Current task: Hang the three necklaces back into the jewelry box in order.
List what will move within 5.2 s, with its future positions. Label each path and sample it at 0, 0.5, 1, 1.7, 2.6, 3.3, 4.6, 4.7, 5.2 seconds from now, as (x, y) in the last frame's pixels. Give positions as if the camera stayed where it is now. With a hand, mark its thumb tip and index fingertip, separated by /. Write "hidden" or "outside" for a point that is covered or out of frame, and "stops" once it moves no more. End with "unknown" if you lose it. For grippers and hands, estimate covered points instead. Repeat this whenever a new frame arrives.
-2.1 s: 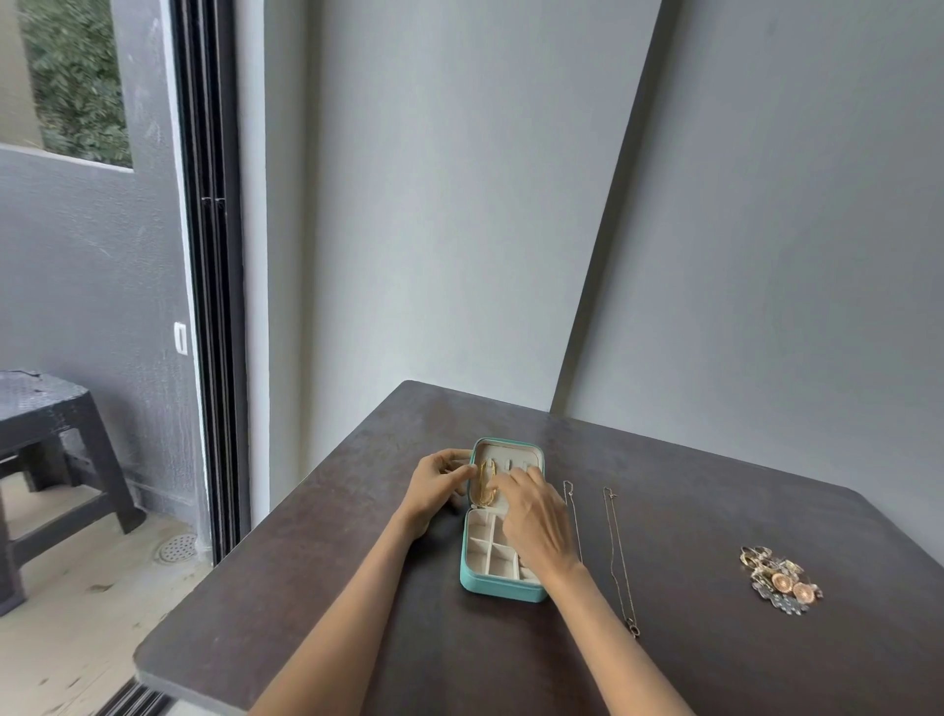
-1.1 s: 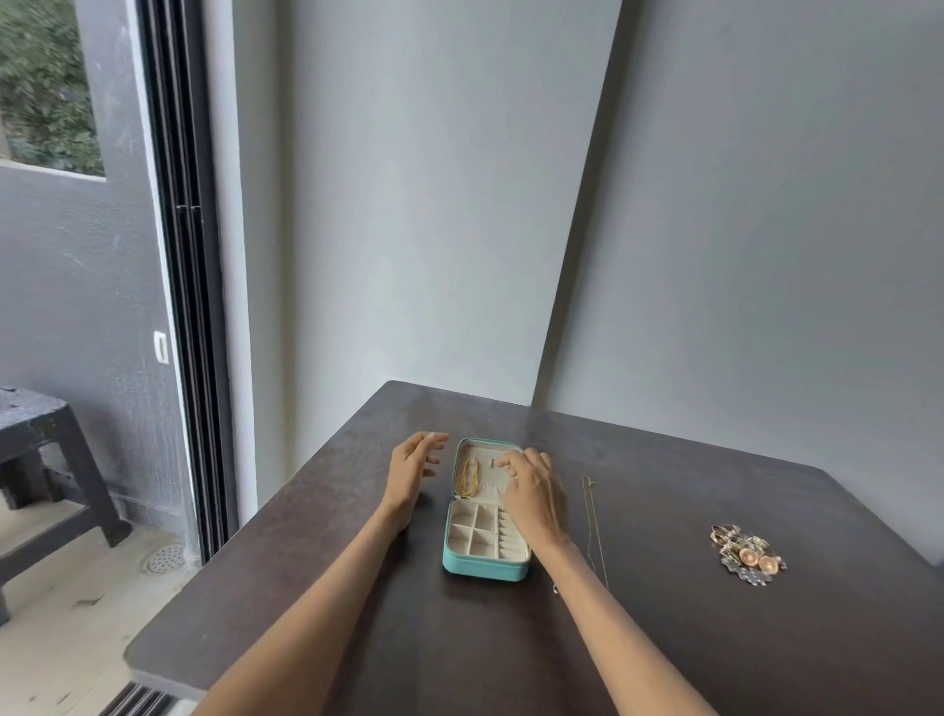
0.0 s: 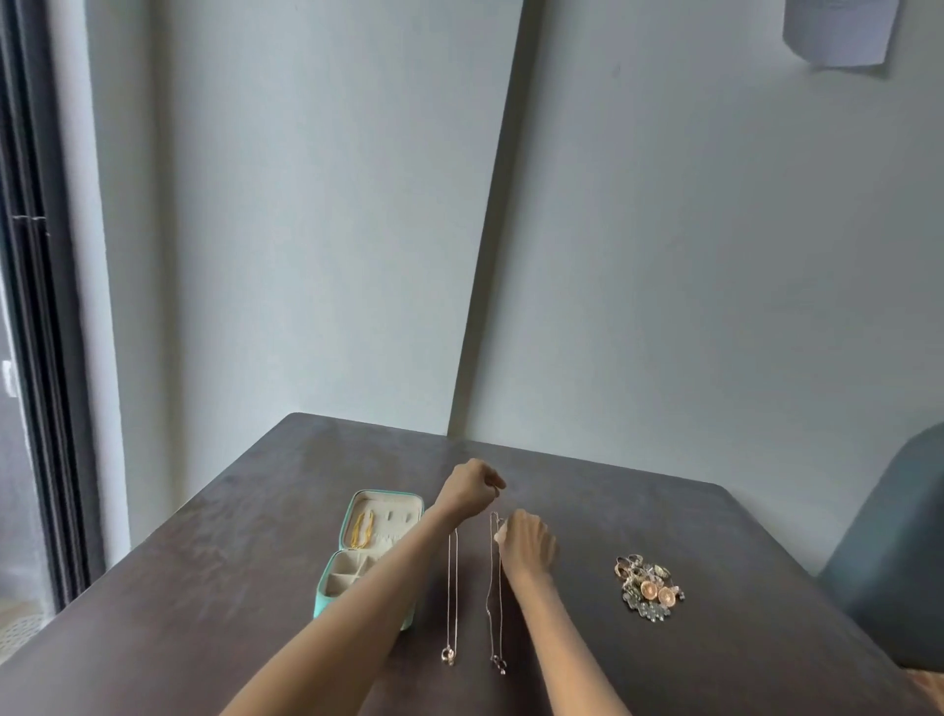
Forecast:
thin chain necklace with small dark pendant: (496, 590) (505, 580) (527, 558) (543, 531) (480, 533) (504, 545) (512, 516) (514, 513) (505, 516)
left hand: (481, 488)/(500, 486) (519, 470)/(530, 506) (505, 433)/(510, 445) (526, 465)/(527, 493) (482, 488)/(490, 475) (514, 477)/(522, 521) (504, 485)/(505, 481) (500, 473)/(508, 469) (503, 474)/(497, 446)
right hand: (509, 522)/(513, 527) (528, 485)/(529, 493) (537, 510)/(535, 520) (536, 469)/(531, 488) (494, 521)/(490, 529) (514, 516)/(503, 513) (504, 518)/(501, 533) (504, 522)/(501, 536) (503, 526)/(500, 536)

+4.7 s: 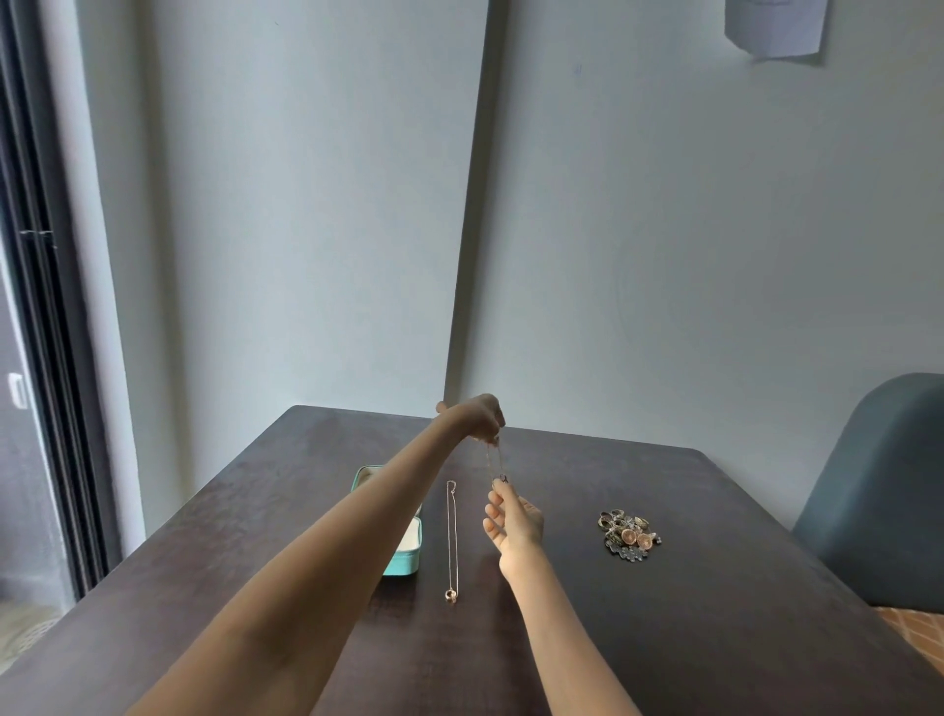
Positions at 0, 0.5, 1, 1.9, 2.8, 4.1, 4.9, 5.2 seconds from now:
thin chain necklace with small dark pendant: (499, 461) (493, 465) (481, 466) (469, 461) (437, 468) (394, 491) stops
left hand: (489, 441)/(496, 437) (492, 441)/(485, 418) (485, 449)/(482, 418) (471, 445)/(468, 412) (437, 440)/(434, 429) (362, 481)/(354, 464) (366, 481)/(357, 464) (366, 483)/(360, 470)
right hand: (495, 484)/(492, 495) (494, 487)/(492, 496) (480, 459)/(477, 438) (468, 448)/(472, 433) (440, 447)/(438, 447) (393, 463)/(387, 469) (396, 452)/(401, 467) (399, 468)/(403, 473)

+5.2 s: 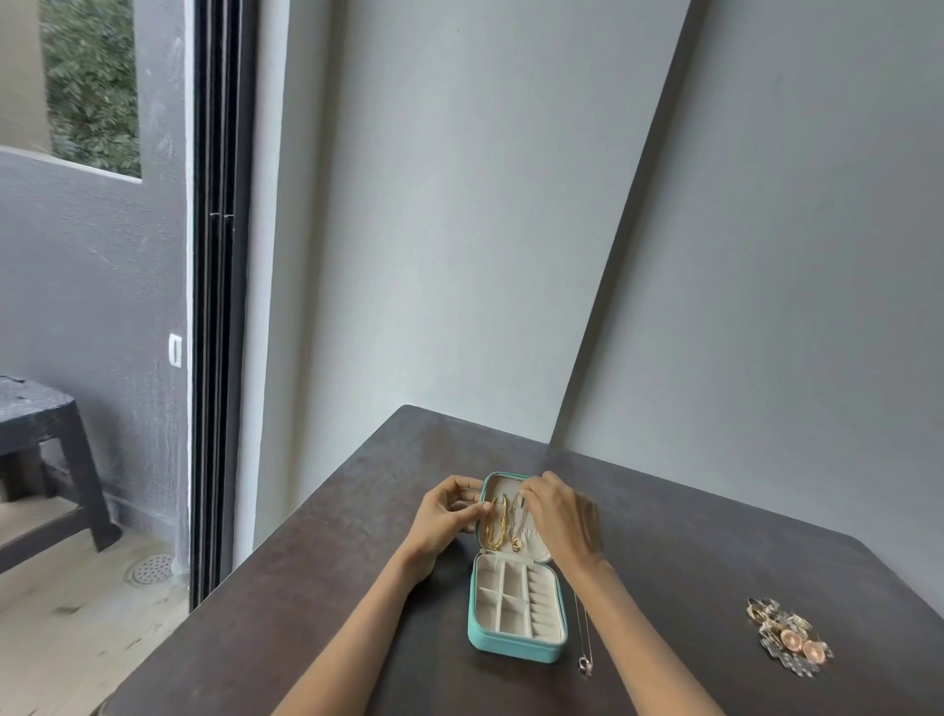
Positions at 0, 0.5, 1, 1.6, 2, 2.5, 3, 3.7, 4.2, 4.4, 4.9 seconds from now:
rose-gold necklace with ring pendant: (583, 635) (583, 635) (583, 635) (583, 635) (583, 635) (583, 635) (583, 635) (600, 592) (632, 585) (653, 584) (684, 596)
left hand: (491, 509)/(486, 494) (492, 509)/(487, 494) (491, 509)/(489, 493) (492, 508)/(490, 485) (490, 508)/(491, 485) (484, 510)/(487, 495) (474, 498)/(478, 493) (553, 486)/(567, 483) (611, 468)/(619, 515) (624, 470)/(620, 519) (610, 457)/(621, 462)
right hand: (526, 500)/(530, 506) (530, 515)/(538, 509) (537, 518)/(533, 507) (534, 571)/(517, 553) (533, 569)/(521, 549) (540, 559)/(533, 544) (548, 547)/(551, 524) (578, 536)/(579, 541) (612, 489)/(617, 510) (639, 491)/(651, 508) (616, 527)/(611, 548)

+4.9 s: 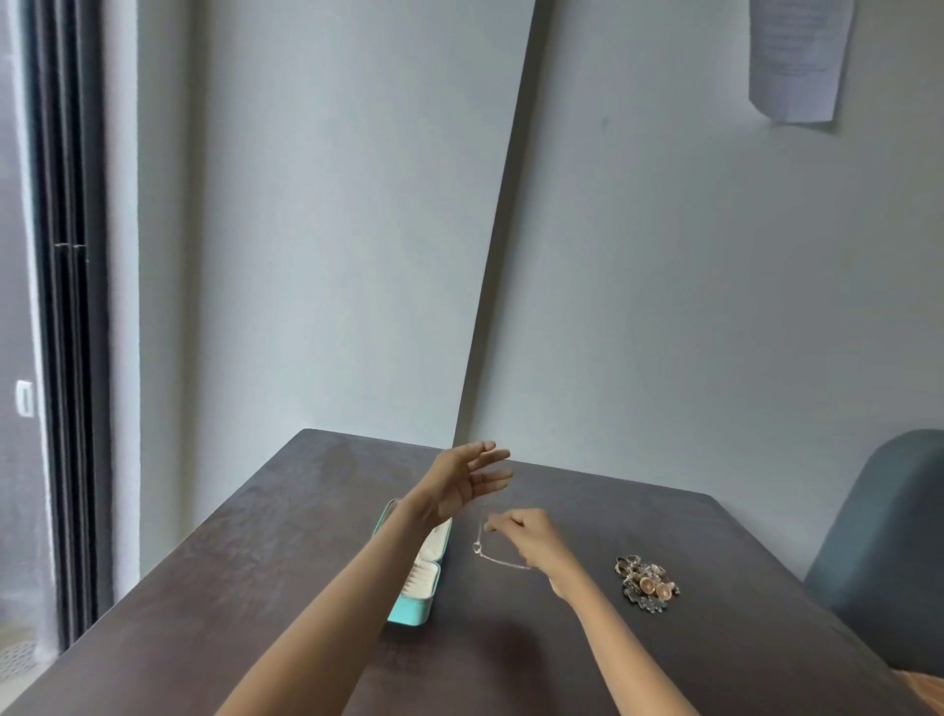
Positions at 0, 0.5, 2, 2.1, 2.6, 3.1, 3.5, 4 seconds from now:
rose-gold necklace with ring pendant: (497, 549) (517, 519) (515, 548) (513, 550) (507, 556) (519, 538) (540, 522) (537, 526)
left hand: (487, 452)/(495, 455) (499, 475)/(503, 505) (521, 522)/(512, 547) (516, 525)/(507, 545) (511, 541)/(511, 548) (500, 520)/(504, 491) (524, 500)/(523, 474) (527, 506)/(526, 468)
right hand: (495, 513)/(490, 533) (508, 473)/(513, 494) (518, 533)/(511, 534) (513, 537)/(505, 535) (509, 539)/(506, 550) (525, 539)/(526, 552) (536, 538)/(534, 546) (525, 538)/(529, 549)

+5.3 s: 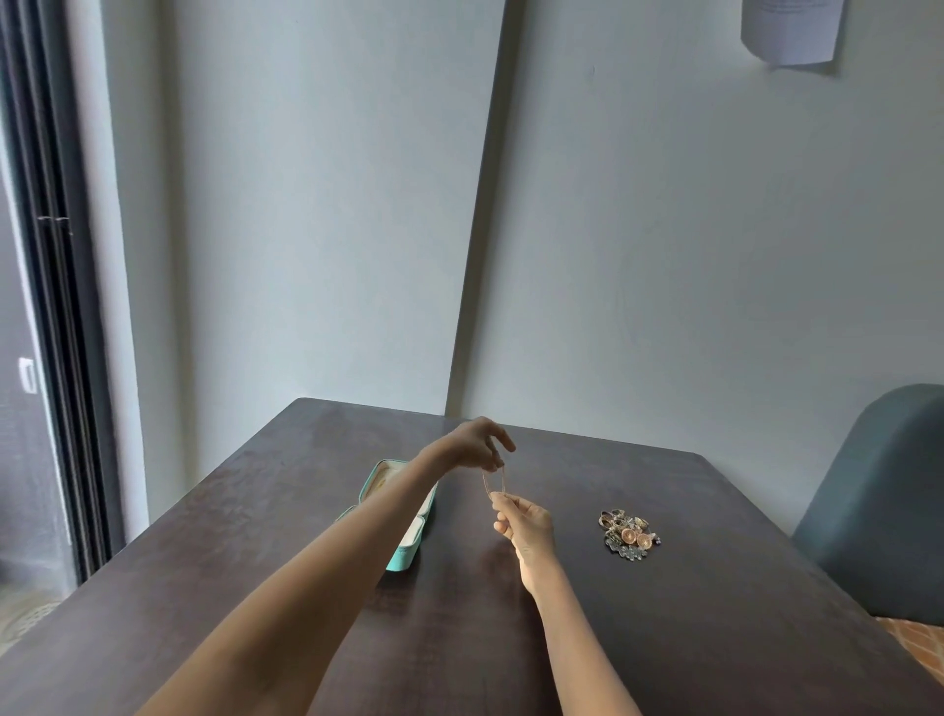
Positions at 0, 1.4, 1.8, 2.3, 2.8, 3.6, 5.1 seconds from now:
rose-gold necklace with ring pendant: (494, 481) (474, 479) (467, 478) (450, 466) (427, 465) (415, 477) (429, 469)
left hand: (484, 466)/(506, 452) (480, 457)/(483, 451) (472, 450)/(473, 445) (450, 442)/(452, 436) (432, 449)/(427, 432) (417, 453)/(416, 439) (435, 448)/(437, 432)
right hand: (492, 496)/(493, 502) (486, 493)/(486, 488) (472, 456)/(478, 439) (457, 439)/(460, 426) (441, 444)/(434, 450) (427, 450)/(420, 454) (438, 450)/(435, 462)

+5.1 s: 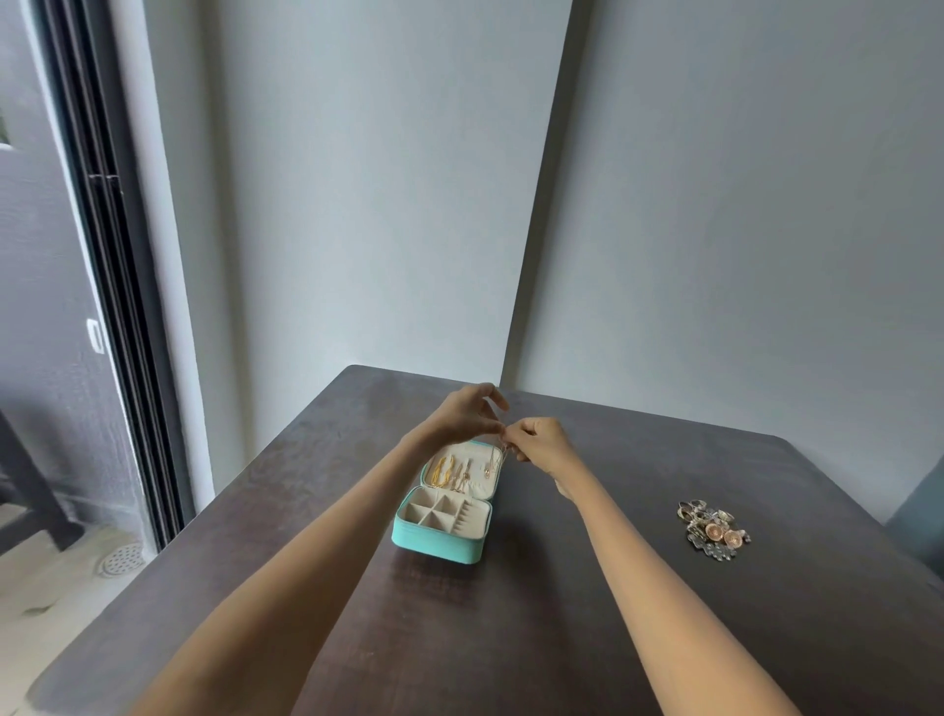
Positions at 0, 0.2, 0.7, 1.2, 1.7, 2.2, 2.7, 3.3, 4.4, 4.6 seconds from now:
rose-gold necklace with ring pendant: (494, 450) (496, 441) (486, 414) (487, 415) (473, 430) (485, 395) (490, 409) (483, 446) (478, 474) (479, 473)
left hand: (501, 429)/(502, 411) (494, 419)/(503, 405) (483, 421)/(490, 401) (492, 428)/(489, 434) (488, 424)/(473, 440) (489, 408)/(489, 412) (491, 433)/(487, 425) (442, 444)/(437, 443) (433, 449)/(427, 440) (434, 449)/(429, 439)
right hand: (505, 430)/(502, 444) (504, 420)/(496, 428) (505, 410)/(496, 412) (487, 398)/(492, 408) (481, 403)/(480, 414) (481, 371)/(481, 384) (496, 384)/(488, 396) (485, 423)/(479, 434) (491, 438)/(487, 458) (490, 427)/(487, 442)

